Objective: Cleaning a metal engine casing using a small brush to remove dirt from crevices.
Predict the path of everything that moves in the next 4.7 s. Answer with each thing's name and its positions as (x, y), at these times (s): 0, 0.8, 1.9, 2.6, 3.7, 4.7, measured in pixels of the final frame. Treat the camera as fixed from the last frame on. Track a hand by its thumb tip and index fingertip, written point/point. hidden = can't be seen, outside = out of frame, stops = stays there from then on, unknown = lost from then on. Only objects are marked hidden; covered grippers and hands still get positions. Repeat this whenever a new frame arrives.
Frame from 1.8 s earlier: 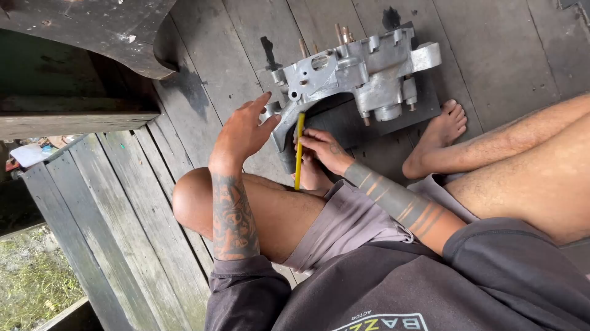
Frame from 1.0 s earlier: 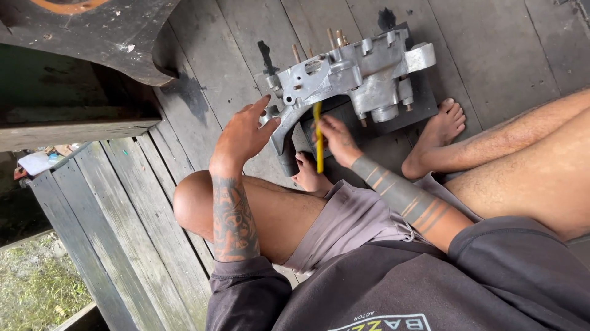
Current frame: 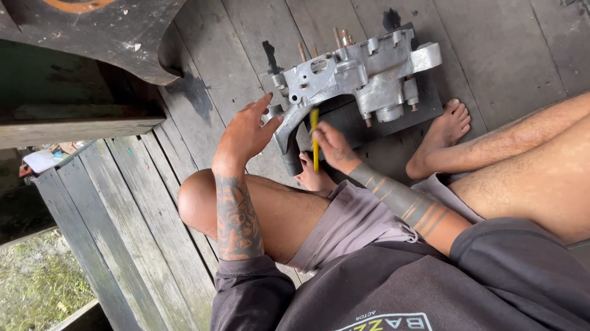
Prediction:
yellow-handled small brush: (315, 140) (333, 120) (323, 119) (316, 146) (331, 142) (329, 130)
right hand: (313, 131)/(312, 132) (343, 111)/(337, 112) (338, 105)/(332, 107) (314, 128)/(311, 135) (323, 123)/(322, 128) (337, 110)/(329, 112)

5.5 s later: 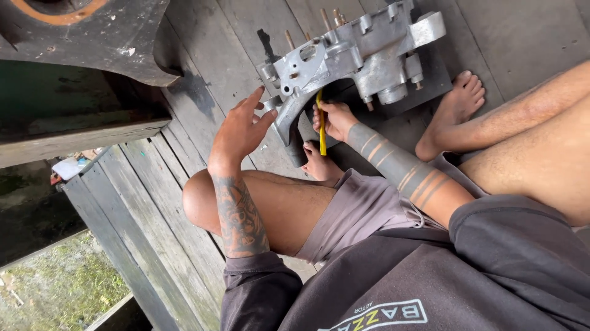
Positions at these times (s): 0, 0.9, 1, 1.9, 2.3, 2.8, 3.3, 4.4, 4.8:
yellow-handled small brush: (322, 122) (329, 118) (327, 120) (320, 136) (322, 136) (323, 143) (323, 127) (316, 170) (315, 147)
right hand: (320, 100)/(316, 106) (329, 95)/(325, 97) (326, 97)/(322, 100) (314, 116)/(312, 121) (313, 115)/(309, 119) (304, 133)/(306, 136) (319, 104)/(314, 111) (300, 160)/(304, 170) (302, 137)/(308, 147)

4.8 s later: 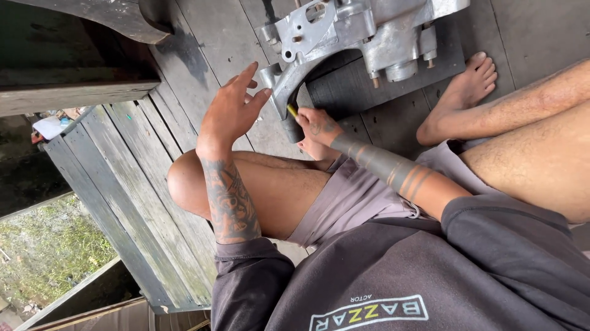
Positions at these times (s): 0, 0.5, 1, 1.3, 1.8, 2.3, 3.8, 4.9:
yellow-handled small brush: (310, 126) (313, 128) (317, 133) (312, 146) (377, 16) outside outside outside
silver metal engine casing: (363, 33) (363, 33) (363, 33) (363, 33) (343, 48) (345, 43) (334, 58) (335, 66)
left hand: (266, 92)/(252, 66) (265, 95)/(252, 69) (257, 92)/(245, 66) (258, 91)/(247, 63) (275, 80)/(254, 44) (278, 89)/(246, 28) (288, 78)/(256, 26) (293, 65)/(244, 27)
right hand: (297, 115)/(303, 126) (304, 120)/(311, 128) (309, 130)/(314, 131) (301, 142)/(309, 149) (346, 54)/(344, 50) outside outside (372, 18)/(367, 12)

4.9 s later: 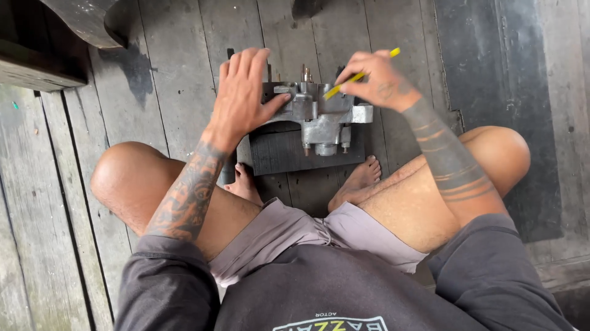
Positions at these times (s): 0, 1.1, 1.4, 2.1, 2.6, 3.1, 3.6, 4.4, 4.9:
yellow-handled small brush: (361, 74) (365, 81) (378, 68) (365, 70) (392, 54) (356, 71) (354, 45) (347, 60) (348, 56)
silver metal engine casing: (304, 113) (285, 107) (285, 107) (293, 105) (302, 106) stops
left hand: (286, 95)/(266, 50) (285, 156)/(273, 159) (264, 127)/(256, 126) (277, 113)/(270, 68) (282, 117)/(276, 71) (287, 116)/(279, 70) (290, 115)/(275, 59) (291, 116)/(268, 74) (291, 115)/(267, 74)
right hand: (341, 91)/(339, 86) (352, 93)/(354, 89) (361, 83)/(367, 76) (350, 79)/(354, 72) (359, 72)/(368, 68) (340, 79)/(343, 74) (330, 52)/(336, 49) (323, 61)/(334, 63) (324, 59)/(335, 60)

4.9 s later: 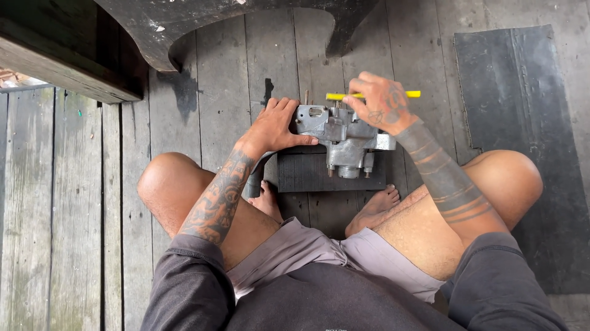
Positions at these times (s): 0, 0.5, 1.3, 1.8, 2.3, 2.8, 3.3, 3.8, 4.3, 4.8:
yellow-handled small brush: (372, 95) (381, 91) (382, 88) (378, 90) (372, 102) (379, 95) (385, 82) (376, 92) (391, 82) (374, 94)
right hand: (350, 96)/(360, 98) (354, 95)/(365, 98) (354, 92)/(366, 95) (352, 95)/(362, 96) (349, 105)/(359, 105) (356, 101)/(362, 99) (357, 90)/(362, 89) (354, 99)/(358, 98) (365, 90)/(368, 91) (355, 99)/(358, 99)

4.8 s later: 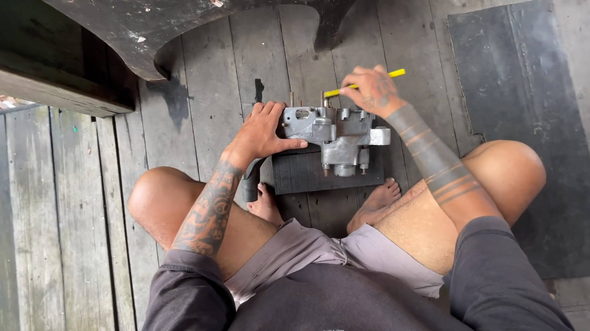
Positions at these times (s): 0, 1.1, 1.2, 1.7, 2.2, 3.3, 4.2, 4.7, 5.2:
yellow-handled small brush: (364, 84) (371, 77) (359, 85) (362, 77) (357, 81) (336, 84) (327, 81) (316, 90) (319, 85)
silver metal engine casing: (322, 136) (326, 134) (326, 134) (327, 131) (326, 127) (318, 121) (314, 121) (313, 123) (313, 118)
left hand: (305, 146)/(283, 109) (305, 146)/(284, 109) (306, 146)/(285, 109) (305, 145)/(283, 108) (303, 142)/(282, 106) (302, 149)/(283, 112) (299, 152)/(285, 115) (292, 156)/(283, 115) (289, 144)/(275, 102)
right hand: (345, 90)/(349, 90) (349, 87)/(350, 87) (342, 90)/(343, 89) (342, 87)/(345, 88) (338, 89)/(341, 90) (323, 95)/(322, 93) (311, 103)/(314, 103) (307, 106)/(308, 105) (307, 97)/(308, 95)

